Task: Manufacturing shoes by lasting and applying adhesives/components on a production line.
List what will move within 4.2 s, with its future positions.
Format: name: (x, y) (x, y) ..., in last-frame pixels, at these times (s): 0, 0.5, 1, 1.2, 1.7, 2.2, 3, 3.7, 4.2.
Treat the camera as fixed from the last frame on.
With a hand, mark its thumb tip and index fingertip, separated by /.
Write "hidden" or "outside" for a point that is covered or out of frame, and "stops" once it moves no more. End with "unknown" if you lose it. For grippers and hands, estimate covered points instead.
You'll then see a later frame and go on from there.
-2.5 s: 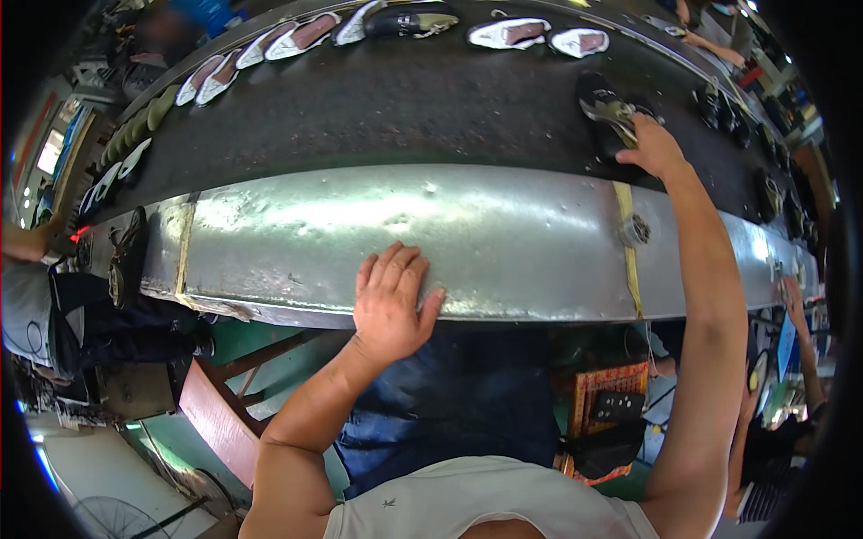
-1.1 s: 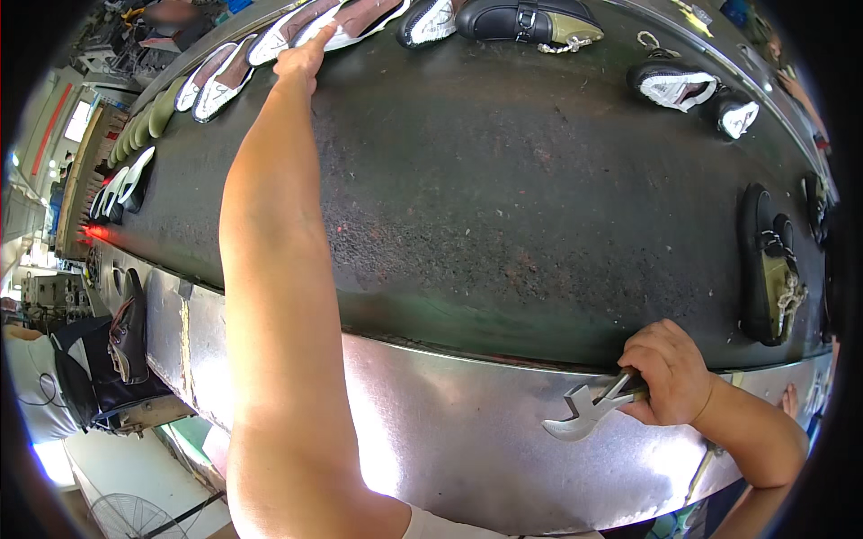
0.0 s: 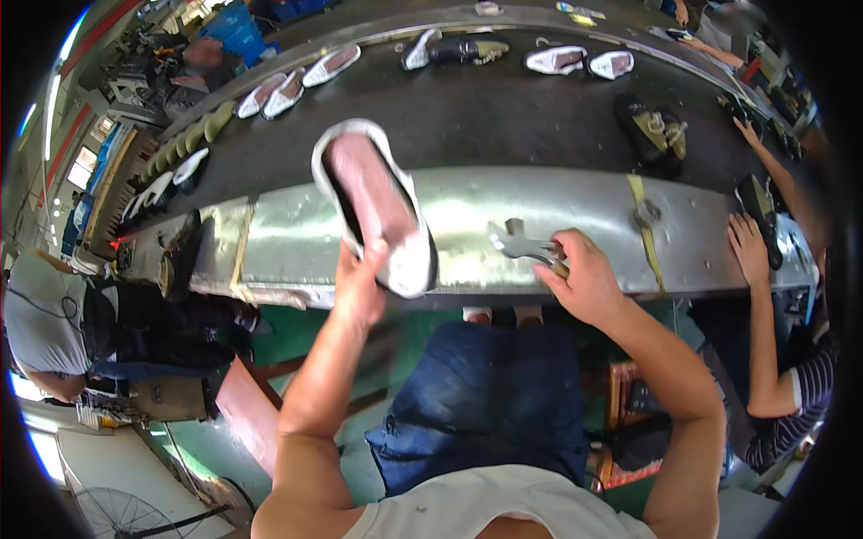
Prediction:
metal lasting pliers: (530, 248) (555, 399) (533, 437) (547, 437) (551, 421) (555, 424) (548, 412) (510, 404) (631, 379)
black shoe on green last: (375, 205) (527, 452) (529, 474) (529, 475) (532, 467) (539, 467) (535, 459) (525, 441) (557, 432)
left hand: (390, 242)/(381, 216) (506, 460)/(507, 391) (502, 402)/(529, 403) (512, 402)/(533, 409) (507, 395)/(534, 409) (518, 387)/(538, 414) (514, 380)/(531, 402) (509, 357)/(524, 371) (463, 409)/(460, 382)
right hand: (536, 266)/(550, 244) (533, 437)/(539, 407) (523, 456)/(541, 426) (522, 457)/(535, 434) (526, 437)/(532, 423) (527, 435)/(528, 413) (523, 424)/(522, 409) (523, 438)/(525, 398) (601, 387)/(596, 372)

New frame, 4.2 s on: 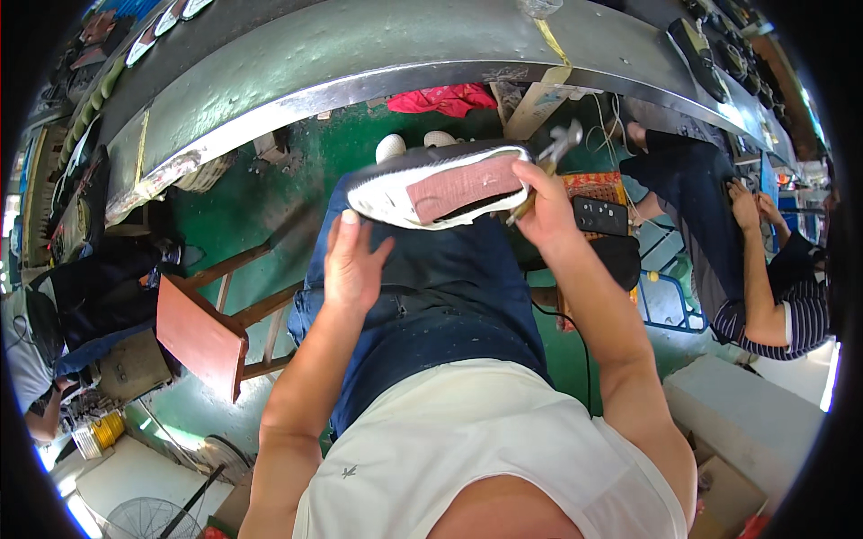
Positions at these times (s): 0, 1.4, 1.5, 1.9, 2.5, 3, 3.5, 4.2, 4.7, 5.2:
metal lasting pliers: (546, 162) (470, 255) (476, 256) (485, 216) (458, 251) (517, 235) (504, 237) (458, 276) (457, 263) (464, 261)
black shoe on green last: (442, 186) (444, 249) (442, 249) (448, 248) (442, 249) (414, 234) (435, 242) (439, 245) (439, 250) (431, 237)
left hand: (346, 210)/(351, 200) (430, 252)/(417, 224) (432, 251)/(420, 219) (437, 250)/(441, 218) (433, 286)/(412, 234) (325, 206)/(397, 191) (444, 278)/(420, 235) (452, 296)/(419, 235) (426, 271)/(423, 247) (401, 241)/(404, 236)
right hand: (510, 172)/(503, 160) (490, 274)/(494, 266) (488, 272)/(492, 265) (487, 249)/(491, 262) (470, 260)/(482, 260) (522, 237)/(508, 253) (508, 267)/(503, 254) (490, 289)/(479, 274) (494, 284)/(502, 272) (480, 285)/(483, 271)

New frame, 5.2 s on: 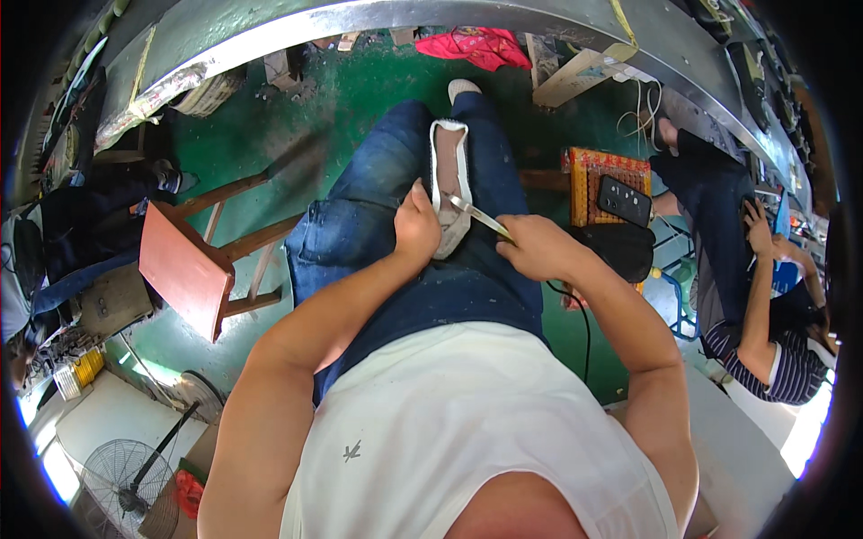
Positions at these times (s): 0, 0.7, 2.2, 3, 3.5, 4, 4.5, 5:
metal lasting pliers: (484, 218) (486, 134) (497, 173) (465, 156) (452, 190) (495, 147) (460, 213) (675, 32)
black shoe on green last: (449, 186) (455, 188) (451, 233) (403, 208) (415, 200) (420, 213) (413, 210) outside
left hand: (417, 185)/(419, 180) (455, 197)/(457, 164) (419, 175)/(470, 187) (398, 224)/(373, 165) (416, 215)/(398, 174) (410, 238)/(390, 190) (413, 224)/(396, 186) outside
right hand: (498, 246)/(502, 232) (497, 177)/(512, 183) (478, 217)/(475, 197) (466, 199)/(466, 187) (491, 184)/(452, 236) (522, 153)/(484, 190) (473, 198)/(461, 237) (670, 51)/(687, 48)

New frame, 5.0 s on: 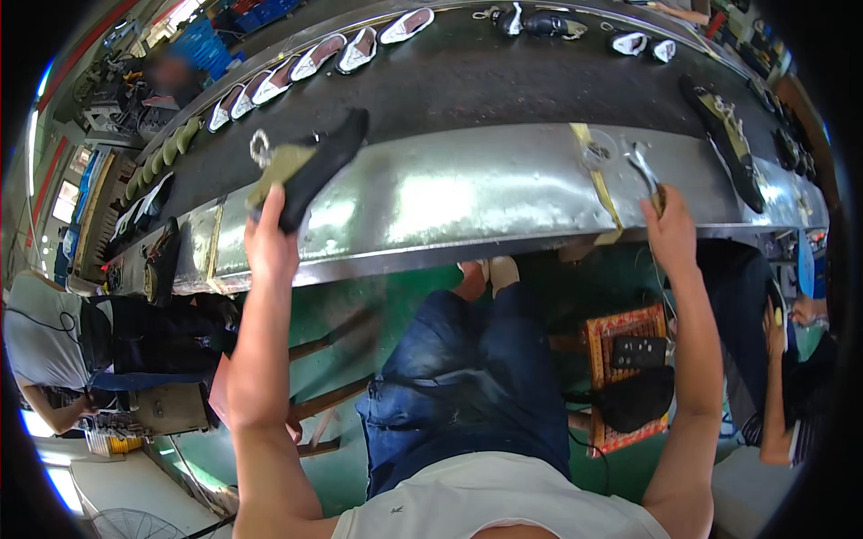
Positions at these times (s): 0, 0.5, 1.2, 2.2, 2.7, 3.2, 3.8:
metal lasting pliers: (649, 179) (665, 166) (679, 198) (649, 160) (599, 316) (504, 395) (486, 373)
black shoe on green last: (307, 171) (311, 109) (321, 107) (321, 107) (321, 107) hidden hidden
black shoe on green last: (407, 24) (407, 24) (423, 20) (433, 297) (481, 398) (458, 394) (453, 393)
left hand: (278, 189)/(281, 182) (307, 134)/(286, 136) (403, 27)/(373, 24) (422, 349)/(414, 303) (523, 376)/(495, 356) (460, 367)/(455, 327) (449, 356)/(453, 327)
right hand: (647, 205)/(662, 189) (666, 184)/(680, 177) (675, 216)/(689, 200) (652, 181)/(668, 170) (594, 338)/(586, 336) (509, 427)/(503, 421) (493, 392)/(496, 380)

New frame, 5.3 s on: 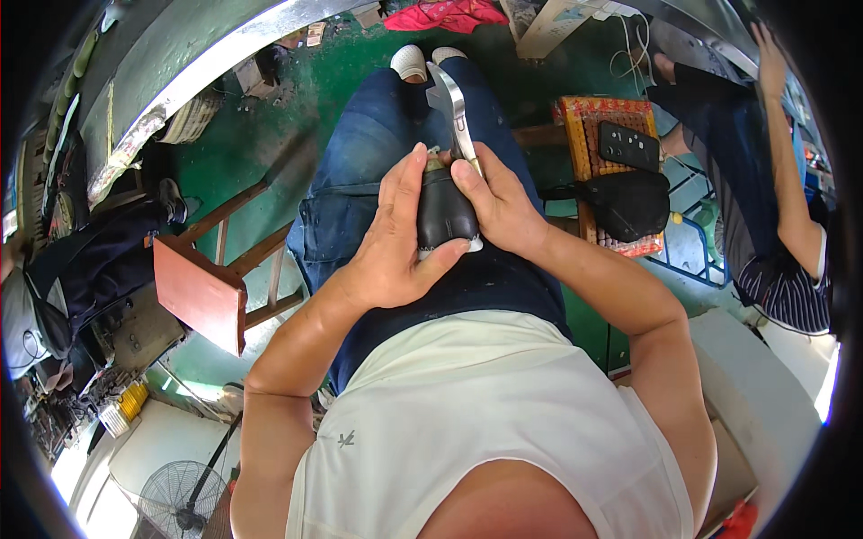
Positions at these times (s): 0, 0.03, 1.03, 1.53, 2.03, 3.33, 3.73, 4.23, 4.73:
metal lasting pliers: (457, 121) (457, 122) (506, 96) (543, 116) (519, 179) (496, 159) (502, 155) (485, 129) (485, 167)
black shoe on green last: (446, 209) (447, 210) (481, 181) (443, 142) (460, 176) (459, 164) stops
left hand: (460, 254)/(423, 147) (459, 250)/(422, 144) (428, 130)/(432, 130) (362, 138)/(379, 95) (449, 179)/(439, 150) (455, 173)/(419, 129) (449, 166)/(449, 124) (457, 182)/(434, 135) (449, 178)/(416, 127)
right hand: (454, 163)/(445, 163) (455, 161)/(446, 161) (493, 155)/(490, 137) (546, 144)/(519, 145) (524, 214)/(514, 206) (515, 186)/(517, 170) (507, 176)/(508, 191) (489, 147)/(507, 168) (498, 189)/(506, 193)

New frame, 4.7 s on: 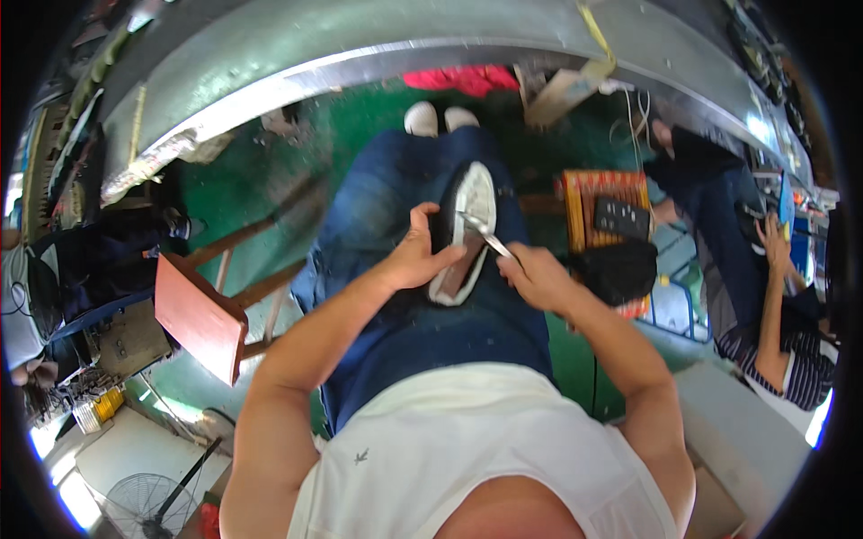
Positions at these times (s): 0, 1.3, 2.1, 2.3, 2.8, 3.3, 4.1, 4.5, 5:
metal lasting pliers: (491, 240) (470, 251) (476, 242) (464, 244) (465, 223) (477, 176) (520, 189) (491, 201) (453, 189)
black shoe on green last: (462, 233) (449, 234) (459, 232) (451, 234) (444, 224) (446, 228) (463, 203) (457, 262) (404, 246)
left hand: (457, 247)/(432, 196) (456, 279)/(431, 227) (457, 283)/(426, 223) (433, 242)/(437, 225) (416, 219)/(418, 206) (447, 237)/(443, 203) (448, 254)/(429, 195) (440, 276)/(432, 206) (394, 253)/(379, 214)
right hand: (501, 261)/(507, 264) (506, 256)/(498, 239) (514, 262)/(504, 236) (505, 270)/(505, 254) (486, 251)/(488, 232) (484, 209)/(499, 213) (503, 203)/(489, 210) (473, 234)/(466, 223) (452, 227)/(461, 217)

